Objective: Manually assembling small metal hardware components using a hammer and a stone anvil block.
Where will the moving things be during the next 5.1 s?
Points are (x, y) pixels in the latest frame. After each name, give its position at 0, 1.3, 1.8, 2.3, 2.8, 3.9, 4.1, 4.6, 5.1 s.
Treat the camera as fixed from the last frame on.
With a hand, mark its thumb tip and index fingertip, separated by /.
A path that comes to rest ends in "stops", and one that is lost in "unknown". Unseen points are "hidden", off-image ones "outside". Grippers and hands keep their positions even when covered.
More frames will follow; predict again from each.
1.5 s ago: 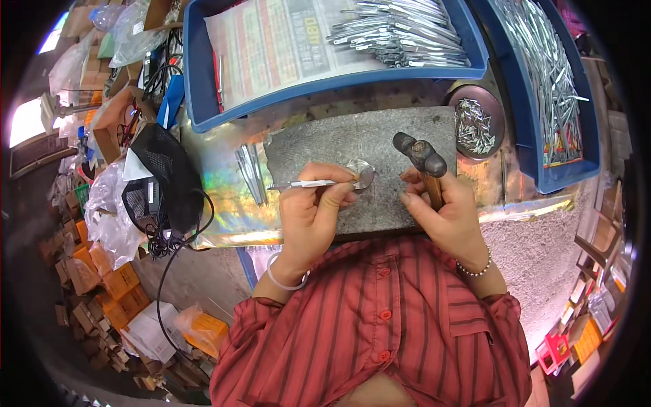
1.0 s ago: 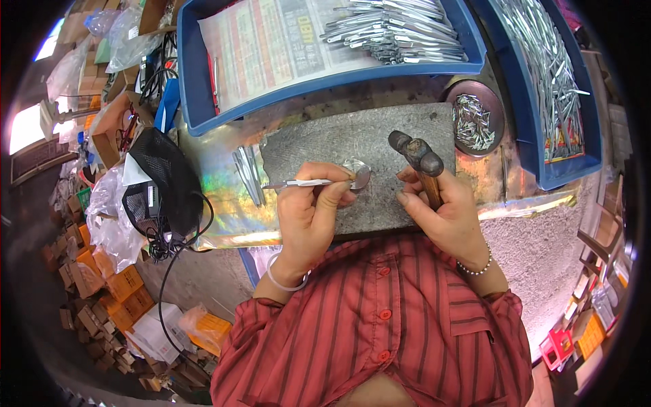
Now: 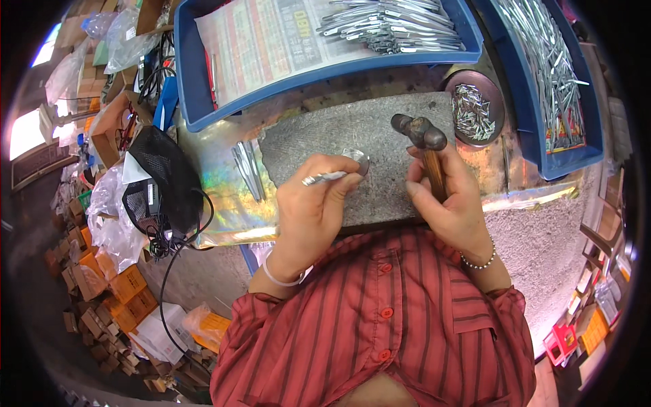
ball-peen hammer with wooden handle: (427, 148) (398, 196) (457, 214) (364, 192) (461, 183) (389, 150) (382, 160) (464, 205) (441, 203)
slim tapered silver metal leg: (325, 177) hidden (376, 179) (378, 178) (380, 177) hidden hidden hidden hidden
left hand: (351, 184)/(352, 173) (370, 190)/(376, 180) (368, 182)/(371, 178) (366, 185)/(375, 183) (365, 177)/(373, 174) (366, 170)/(375, 157) (366, 174)/(376, 166) (359, 164)/(378, 158) (361, 164)/(375, 158)
right hand: (411, 187)/(415, 157) (392, 215)/(382, 199) (457, 267)/(469, 213) (377, 224)/(366, 198) (466, 235)/(472, 180) (382, 200)/(381, 165) (387, 204)/(384, 174) (467, 262)/(469, 196) (461, 249)/(453, 192)

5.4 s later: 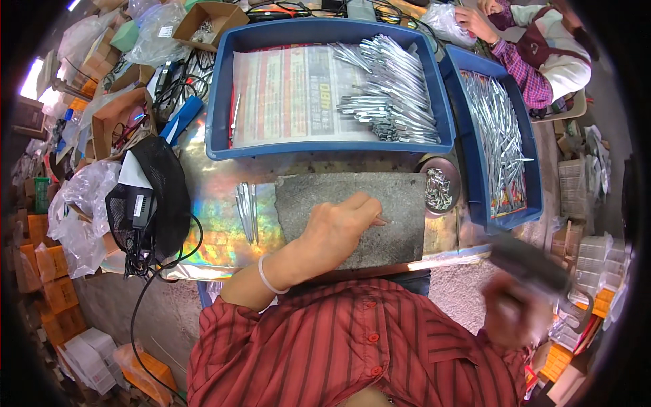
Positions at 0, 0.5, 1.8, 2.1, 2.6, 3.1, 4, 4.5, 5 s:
ball-peen hammer with wooden handle: (527, 273) (427, 238) (401, 201) stops
slim tapered silver metal leg: hidden (377, 218) (361, 197) (375, 212) (367, 236) (374, 241) (381, 251) (387, 247) (395, 250)
silver metal leg with small thumb nut: hidden hidden (465, 224) (455, 279) (380, 249) (384, 241) (389, 251) (393, 258) (399, 255)
left hand: (363, 219)/(377, 214) (367, 218)/(377, 215) (373, 204)/(372, 195) (376, 233)/(378, 222) (360, 247)/(366, 234) (371, 253)/(369, 244) (383, 263)/(373, 256) (400, 247)/(391, 243) (412, 239)/(401, 240)
right hand: (471, 301)/(468, 268) (473, 297)/(469, 271) (464, 234)/(469, 218) (461, 255)/(457, 253) (385, 238)/(380, 233) (379, 240)/(384, 229) (386, 248)/(392, 239) (393, 209)/(397, 217) (406, 208)/(409, 216)

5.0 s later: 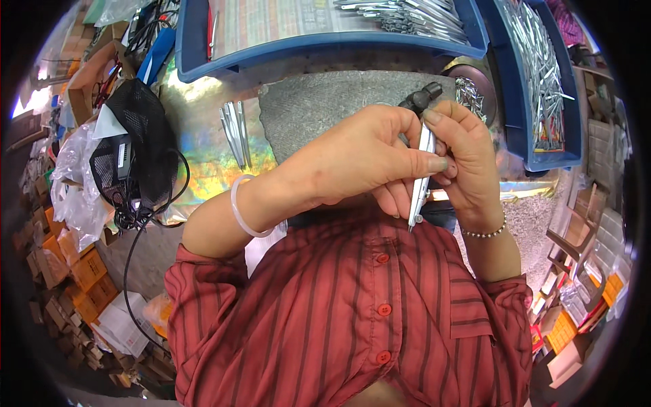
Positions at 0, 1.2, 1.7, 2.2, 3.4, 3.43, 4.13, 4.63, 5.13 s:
slim tapered silver metal leg: (419, 173) (416, 168) (381, 176) (382, 162) (373, 177) (372, 178) (356, 187) (229, 157) (224, 134)
silver metal leg with small thumb nut: (424, 181) (495, 143) stops
left hand: (443, 158)/(427, 159) (379, 173)/(374, 170) (383, 198)/(383, 188) (384, 182)/(387, 175) (376, 182)/(388, 190) (375, 180)/(388, 189) (357, 187)/(374, 196) (201, 173)/(213, 161) (228, 118)/(218, 122)
right hand: (434, 115)/(437, 126) (427, 161)/(426, 159) (384, 145)/(384, 148) (377, 124)/(380, 129) (370, 142)/(371, 142) (368, 143)/(370, 142) (349, 153)/(355, 151) (378, 198)/(381, 147) outside

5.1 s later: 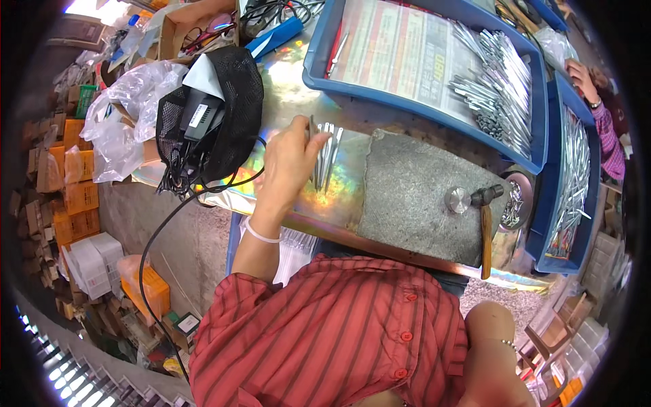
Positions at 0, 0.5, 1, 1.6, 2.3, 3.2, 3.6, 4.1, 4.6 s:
ball-peen hammer with wooden handle: (486, 217) (486, 217) (486, 217) (485, 207) (485, 211) (555, 251) (518, 232) (523, 196) (538, 201)
slim tapered silver metal leg: hidden hidden hidden hidden hidden (509, 250) (443, 224) (414, 203) (450, 196)
left hand: (323, 135)/(310, 133) (326, 141)/(314, 124) (348, 147)/(348, 122) (389, 115)/(400, 87) (449, 25)/(450, 24) (483, 249)/(502, 241) (434, 226)/(449, 217) (419, 210)/(427, 202) (447, 215)/(457, 186)

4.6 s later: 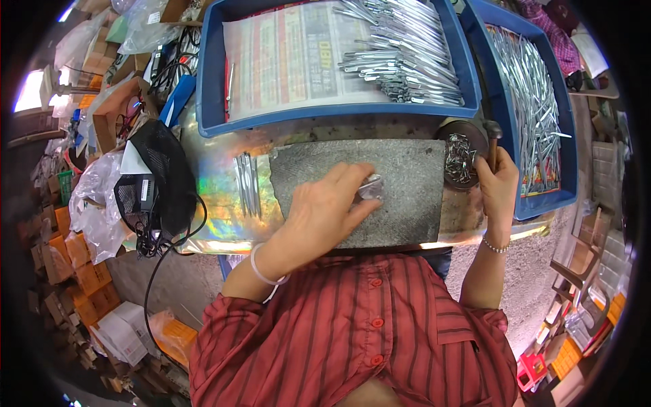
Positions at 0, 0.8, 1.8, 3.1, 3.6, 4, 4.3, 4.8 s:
ball-peen hammer with wooden handle: (492, 144) (502, 162) (417, 199) (446, 185) (436, 191) stops
slim tapered silver metal leg: (366, 184) (338, 190) (327, 207) (315, 189) (328, 191) (326, 196) (335, 203) (329, 186)
small metal pin: hidden hidden (381, 227) (364, 208) (368, 201) (367, 201) hidden hidden
left hand: (371, 204)/(370, 171) (348, 198)/(342, 172) (337, 210)/(351, 202) (333, 197)/(339, 191) (351, 196)/(355, 194) (354, 198)/(357, 195) (355, 200)/(360, 196) (353, 192)/(358, 194)
right hand: (481, 157)/(485, 165) (480, 170)/(481, 164) (388, 227)/(393, 219) (434, 207)/(430, 181) (415, 211)/(414, 196) stops

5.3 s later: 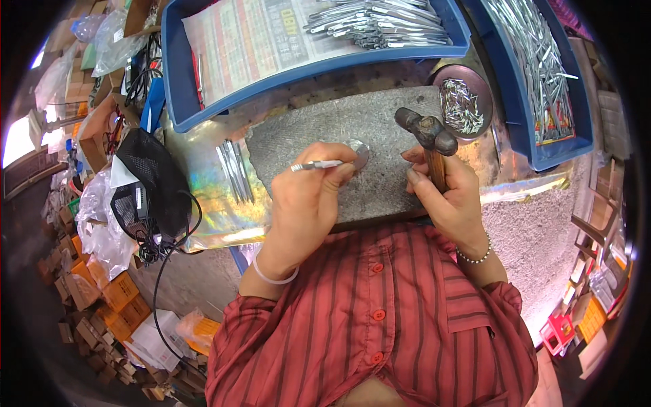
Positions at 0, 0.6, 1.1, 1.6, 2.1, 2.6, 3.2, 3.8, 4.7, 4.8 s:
ball-peen hammer with wooden handle: (431, 147) (429, 145) (418, 148) (365, 216) (424, 229) (414, 244) (434, 229) (390, 143) stops
slim tapered silver metal leg: (318, 165) (304, 152) (357, 189) (363, 180) (370, 172) (374, 171) (366, 170) (264, 143) (343, 188) (342, 183)
silver metal leg with small thumb nut: hidden hidden hidden hidden hidden hidden hidden (498, 134) (401, 216) (394, 217)
left hand: (345, 166)/(347, 163) (337, 158)/(344, 155) (341, 177)/(361, 160) (364, 188)/(369, 170) (356, 174)/(362, 168) (361, 174)/(363, 170) (344, 168)/(357, 163) (280, 151)/(291, 124) (334, 207)/(346, 181) (334, 208)/(344, 179)
right hand: (416, 176)/(411, 157) (412, 176)/(410, 157) (393, 190)/(394, 161) (377, 217)/(374, 199) (465, 252)/(459, 200) (475, 272)/(468, 222) (472, 258)/(454, 219) (499, 144)/(505, 121) (405, 213)/(391, 202) (398, 212)/(386, 200)

